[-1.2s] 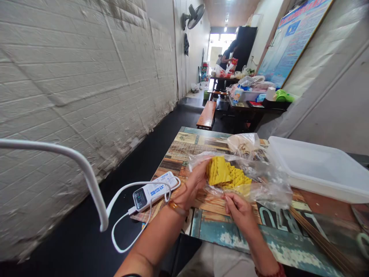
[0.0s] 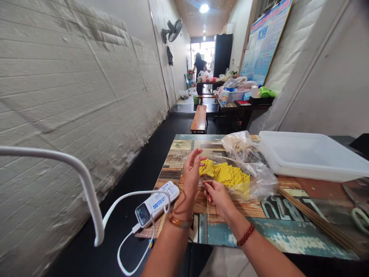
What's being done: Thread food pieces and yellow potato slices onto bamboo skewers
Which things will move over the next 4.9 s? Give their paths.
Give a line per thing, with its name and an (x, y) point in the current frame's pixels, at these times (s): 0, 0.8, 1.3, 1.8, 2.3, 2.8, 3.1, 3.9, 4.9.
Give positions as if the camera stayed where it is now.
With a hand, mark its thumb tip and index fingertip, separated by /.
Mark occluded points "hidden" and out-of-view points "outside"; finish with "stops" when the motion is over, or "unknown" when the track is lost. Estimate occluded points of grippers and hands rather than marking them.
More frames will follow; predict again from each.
scored yellow food slice: (208, 168) (208, 166) (205, 168) (205, 167) (206, 168) (206, 164) (206, 168) (202, 172) (218, 173)
single bamboo skewer: (207, 197) (212, 199) (206, 195) (206, 195) (206, 195) (206, 193) (205, 195) (243, 203) (244, 205)
left hand: (200, 156)/(199, 149) (195, 160)/(197, 158) (198, 158)/(199, 158) (197, 157)/(199, 157) (198, 158)/(199, 158) (198, 158)/(200, 158) (200, 159)/(201, 158) (221, 173)/(223, 172) (218, 167)/(219, 166)
right hand: (202, 182)/(202, 184) (209, 186)/(206, 184) (203, 188)/(201, 187) (203, 188)/(200, 187) (202, 188)/(201, 186) (204, 186)/(201, 184) (200, 188)/(199, 187) (242, 200)/(235, 197) (245, 203)/(237, 199)

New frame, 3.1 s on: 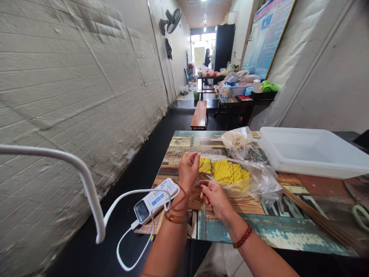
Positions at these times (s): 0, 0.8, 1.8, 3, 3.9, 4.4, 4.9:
scored yellow food slice: (205, 165) (201, 169) (217, 170) (221, 127) (220, 119) (219, 123) (222, 130)
single bamboo skewer: (204, 192) (242, 200) (242, 202) (285, 191) hidden hidden hidden
bundle of bamboo skewers: (319, 219) (319, 219) (319, 219) (319, 219) (301, 188) (311, 196) hidden
left hand: (199, 156)/(200, 155) (220, 170)/(223, 169) (217, 164)/(218, 163) (217, 118)/(220, 116) (218, 107)/(221, 106) (217, 112)/(218, 110) (220, 119)/(223, 118)
right hand: (199, 185)/(198, 184) (241, 197)/(234, 194) (244, 201)/(235, 196) (291, 203)/(280, 196) (311, 200)/(306, 196) (327, 209)/(322, 204) unknown

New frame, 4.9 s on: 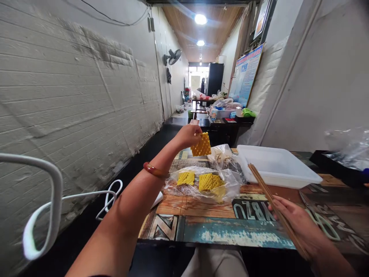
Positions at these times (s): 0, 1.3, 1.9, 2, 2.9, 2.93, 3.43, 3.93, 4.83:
scored yellow food slice: (201, 145) (208, 157) (209, 159) (206, 154) (210, 153) (212, 153) (222, 176) (210, 196) (206, 173)
single bamboo skewer: hidden hidden hidden hidden (237, 168) (240, 168) (255, 181) (237, 196) (217, 172)
bundle of bamboo skewers: hidden (239, 186) (242, 185) (244, 186) (261, 203) (262, 204) (272, 212) stops
left hand: (200, 137)/(202, 137) (209, 148)/(214, 153) (211, 148)/(210, 151) (206, 144)/(206, 147) (207, 142)/(206, 147) (208, 142)/(207, 148) (221, 164)/(221, 171) (210, 179)/(211, 186) (205, 177)/(208, 174)

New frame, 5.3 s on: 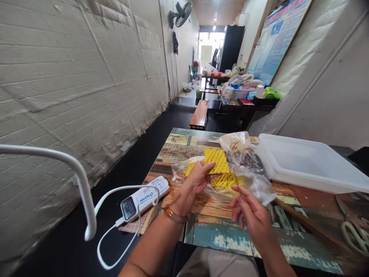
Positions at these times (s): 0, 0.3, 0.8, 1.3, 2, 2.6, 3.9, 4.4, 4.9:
single bamboo skewer: (238, 189) (222, 188) (220, 186) (220, 186) stops
left hand: (217, 165)/(219, 158) (212, 164)/(214, 159) (213, 164)/(213, 159) (211, 162)/(214, 158) (215, 166)/(216, 160) (214, 166)/(216, 160) (222, 174)/(221, 165) (224, 177)/(222, 166) (226, 178)/(224, 168)
right hand: (239, 198)/(233, 187) (223, 194)/(217, 194) (223, 198)/(216, 188) (223, 198)/(218, 185) (222, 197)/(218, 184) (222, 196)/(218, 183) (224, 194)/(220, 181) stops

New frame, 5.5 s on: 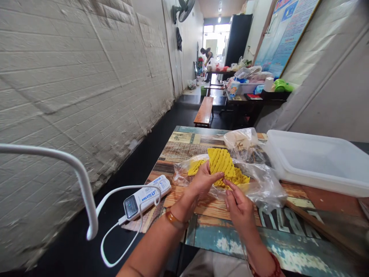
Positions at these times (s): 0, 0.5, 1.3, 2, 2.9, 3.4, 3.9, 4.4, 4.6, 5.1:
left hand: (227, 176)/(226, 165) (229, 176)/(228, 168) (227, 173)/(229, 166) (229, 175)/(231, 166) (226, 170)/(229, 165) (227, 171)/(230, 165) (228, 172)/(231, 166) (229, 174)/(232, 169) (228, 172)/(230, 169) (223, 168)/(225, 165)
right hand: (228, 193)/(224, 181) (229, 192)/(224, 181) (229, 192)/(225, 180) (229, 190)/(224, 182) (227, 191)/(224, 188) (228, 190)/(224, 191) (228, 188)/(224, 190) (228, 188)/(224, 191) (227, 187)/(223, 190) (225, 191)/(220, 189)

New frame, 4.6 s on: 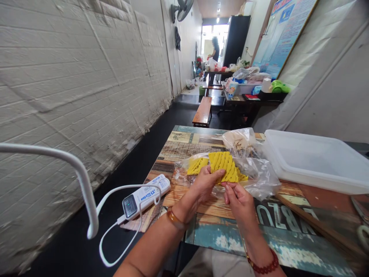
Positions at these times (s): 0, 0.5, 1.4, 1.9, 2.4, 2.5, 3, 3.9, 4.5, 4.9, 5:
scored yellow food slice: (224, 167) (219, 167) (222, 168) (222, 167) (219, 167) (219, 167) (219, 167) (224, 169) (215, 167) stops
left hand: (227, 170)/(229, 167) (222, 166)/(224, 164) (224, 168)/(229, 164) (225, 169)/(230, 165) (221, 165)/(224, 161) (220, 164)/(223, 160) (221, 164)/(224, 161) (226, 168)/(230, 166) (215, 161)/(218, 158) (217, 161)/(220, 157) (217, 162)/(221, 158)

